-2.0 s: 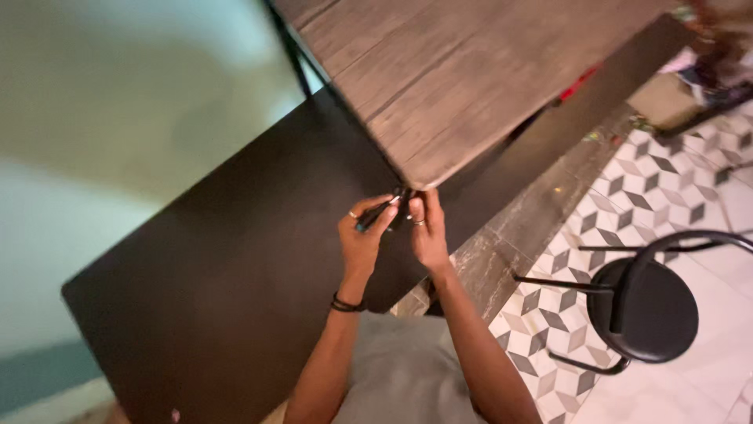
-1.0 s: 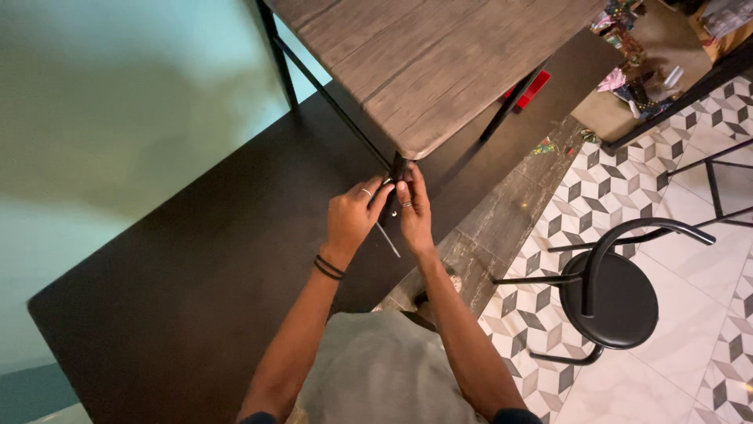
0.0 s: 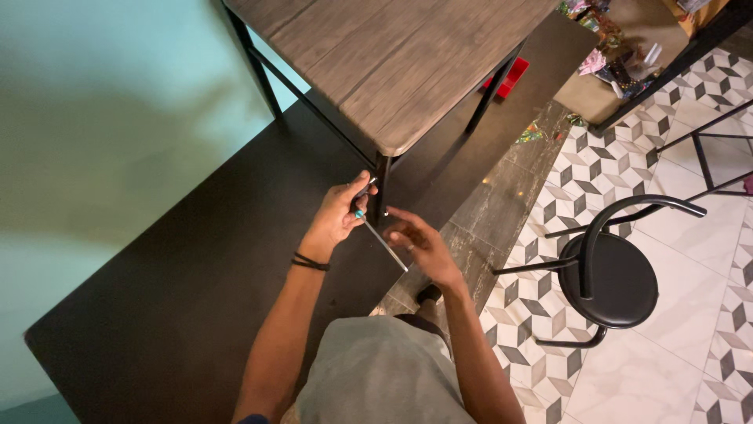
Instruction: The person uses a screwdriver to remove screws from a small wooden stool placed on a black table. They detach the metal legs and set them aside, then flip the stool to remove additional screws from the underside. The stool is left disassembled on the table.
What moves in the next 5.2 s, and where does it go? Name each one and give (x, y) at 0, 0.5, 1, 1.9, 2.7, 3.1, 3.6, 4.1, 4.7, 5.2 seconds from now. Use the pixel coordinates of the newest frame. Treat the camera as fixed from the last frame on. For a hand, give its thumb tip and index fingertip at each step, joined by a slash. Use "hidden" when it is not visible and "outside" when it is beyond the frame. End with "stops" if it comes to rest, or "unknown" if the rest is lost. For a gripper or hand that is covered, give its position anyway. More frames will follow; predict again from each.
teal and black T-handle screwdriver: (366, 219) (364, 210) (361, 211) (353, 203) (361, 215) (345, 201) (355, 206) (355, 209) (369, 213) (358, 203)
left hand: (363, 174)/(371, 193) (336, 185)/(359, 184) (355, 211)/(347, 194) (342, 192)/(344, 220) (344, 202)/(352, 220) (334, 201)/(340, 225) (341, 196)/(349, 231) (343, 223)/(341, 202) (363, 216)/(356, 196) (344, 196)/(358, 222)
right hand: (393, 236)/(389, 209) (360, 216)/(358, 207) (362, 219)/(376, 187) (365, 212)/(368, 196) (379, 203)/(370, 195) (365, 227)/(365, 204) (362, 211)/(358, 202) (364, 212)/(366, 190) (404, 212)/(399, 201) (384, 191)/(381, 176)

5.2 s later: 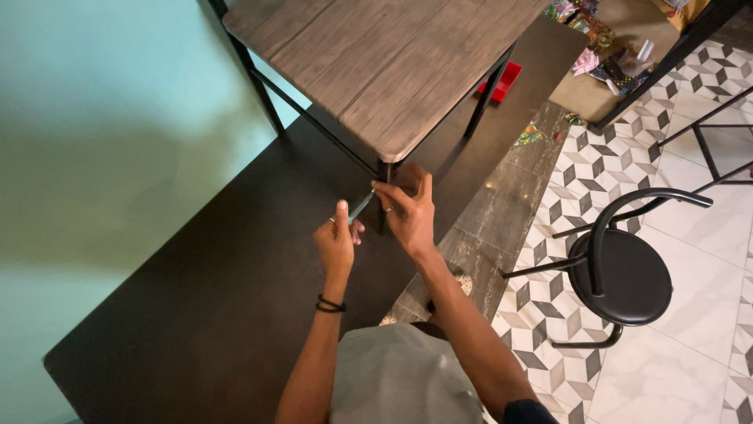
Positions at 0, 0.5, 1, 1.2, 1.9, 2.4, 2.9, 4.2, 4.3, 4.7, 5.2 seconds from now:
teal and black T-handle screwdriver: (358, 210) (351, 209) (361, 215) (356, 211) (339, 197) (359, 215) (363, 218) (356, 212) (355, 213) (361, 224) (353, 216)
left hand: (343, 204)/(359, 229) (360, 218)/(341, 208) (355, 220)/(360, 206) (358, 222)/(357, 202) (354, 203)/(325, 179) (359, 212)/(349, 201) (362, 229)/(360, 203) (369, 220)/(348, 219) (365, 219)/(346, 208) (359, 217)/(361, 226) (332, 210)/(353, 224)

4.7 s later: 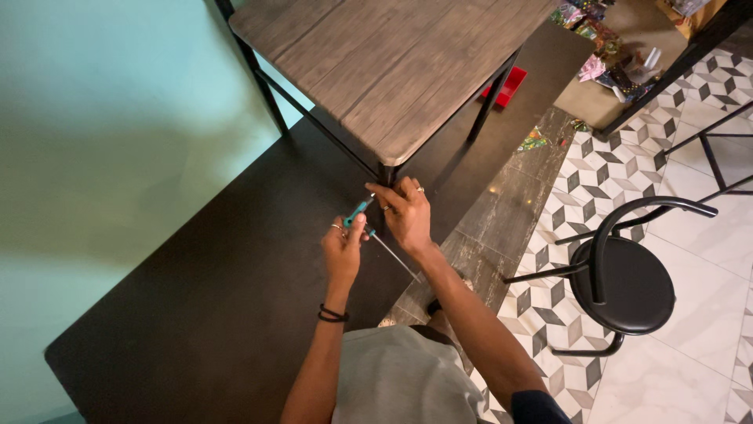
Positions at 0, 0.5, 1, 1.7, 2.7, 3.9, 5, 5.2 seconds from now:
teal and black T-handle screwdriver: (362, 224) (355, 216) (364, 228) (350, 208) (361, 220) (366, 252) (533, 111) (522, 110)
left hand: (361, 217)/(363, 227) (334, 210)/(354, 224) (381, 246)/(353, 203) (360, 211)/(356, 197) (371, 220)/(364, 212) (365, 260)/(360, 245) (528, 116)/(526, 113) (525, 114)/(519, 112)
right hand: (380, 196)/(371, 183) (384, 200)/(370, 186) (382, 202)/(371, 190) (387, 203)/(372, 184) (392, 203)/(372, 182) (393, 245)/(383, 225) (544, 157)/(538, 150) (536, 141)/(532, 134)

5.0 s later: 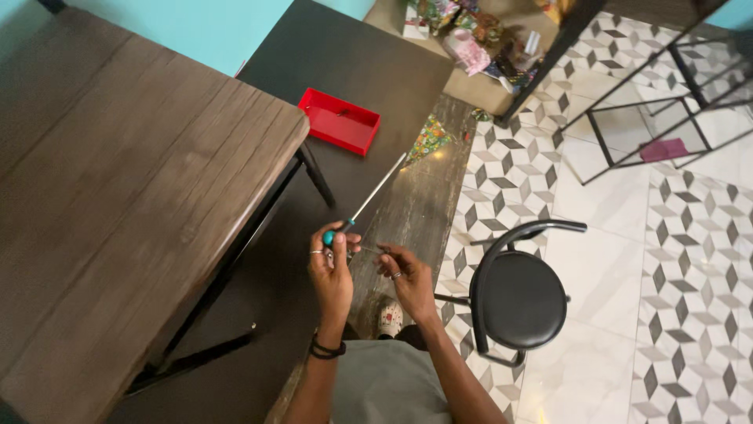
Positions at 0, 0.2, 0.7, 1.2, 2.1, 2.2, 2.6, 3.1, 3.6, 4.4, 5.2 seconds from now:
teal and black T-handle screwdriver: (347, 226) (351, 207) (356, 152) (348, 129) (333, 128) (330, 128) (325, 160) (321, 168) stops
black metal crossbar: (227, 261) (227, 261) (227, 261) (227, 261) (227, 261) (227, 261) (227, 261) (227, 261) (227, 261) (222, 238) (218, 245)
small black screw: (373, 249) (378, 224) (376, 147) hidden hidden hidden hidden hidden hidden hidden hidden
left hand: (340, 237)/(342, 226) (352, 215)/(350, 208) (366, 154)/(358, 153) (357, 129)/(353, 134) (354, 128)/(334, 130) (350, 132)/(332, 133) (317, 198)/(309, 194) (214, 323)/(185, 353) (184, 325)/(157, 356) (302, 163)/(273, 141) (289, 156)/(280, 144)
right hand: (385, 258)/(381, 246) (380, 232)/(378, 220) (375, 151)/(374, 147) (352, 113)/(354, 102) (326, 124)/(311, 135) (322, 126)/(306, 136) (319, 146)/(303, 149) (315, 151)/(312, 155) (302, 158)/(304, 143) (307, 157)/(302, 151) (307, 157)/(298, 152)

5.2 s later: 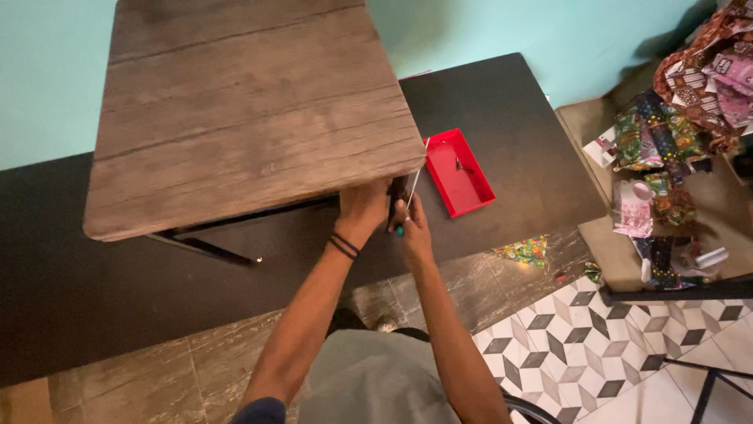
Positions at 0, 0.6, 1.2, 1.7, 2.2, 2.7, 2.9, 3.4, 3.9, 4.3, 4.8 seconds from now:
teal and black T-handle screwdriver: (404, 217) (410, 228) (421, 230) (427, 333) (388, 352) (349, 372) (333, 380) (293, 393) (389, 324) (432, 299) (451, 258)
black metal crossbar: (280, 211) (306, 244) (444, 265) (457, 323) (411, 369) (343, 389) (316, 400) outside (410, 402) (478, 354) (492, 275)
left hand: (387, 192)/(389, 177) (370, 254)/(367, 252) (480, 278)/(454, 277) (538, 299)/(521, 305) (515, 388)/(508, 395) (351, 398)/(372, 375) (298, 410)/(331, 373) (327, 393)/(322, 405) (414, 315)/(414, 330) (447, 294)/(458, 291) (461, 264)/(456, 256)
right hand: (400, 204)/(397, 193) (408, 215)/(410, 204) (416, 276)/(419, 259) (446, 349)/(420, 333) (366, 356)/(359, 370) (328, 384)/(315, 377) (295, 390)/(286, 382) outside/(294, 407) (389, 390)/(373, 383) (462, 347)/(437, 355) (490, 276)/(487, 281)

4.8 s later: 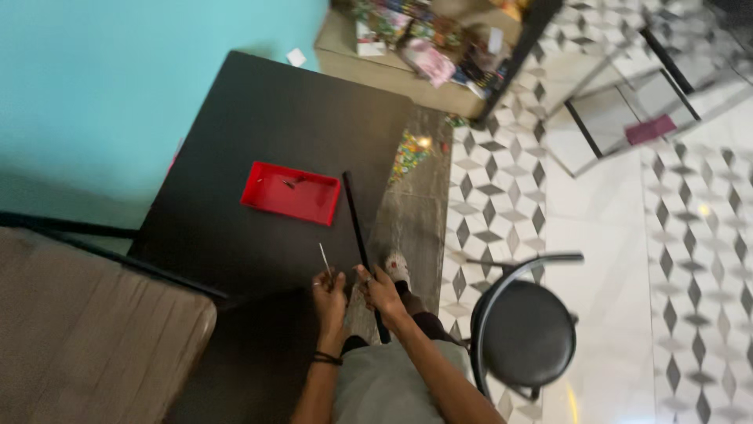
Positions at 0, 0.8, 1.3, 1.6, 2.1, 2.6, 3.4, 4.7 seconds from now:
teal and black T-handle screwdriver: (329, 274) (299, 306) outside outside outside outside outside outside
black metal crossbar: (365, 257) (332, 290) outside outside outside outside outside outside
left hand: (340, 271)/(332, 267) (308, 300)/(314, 297) outside outside outside outside outside outside
right hand: (360, 266)/(365, 267) (315, 326)/(310, 312) outside outside outside outside outside outside

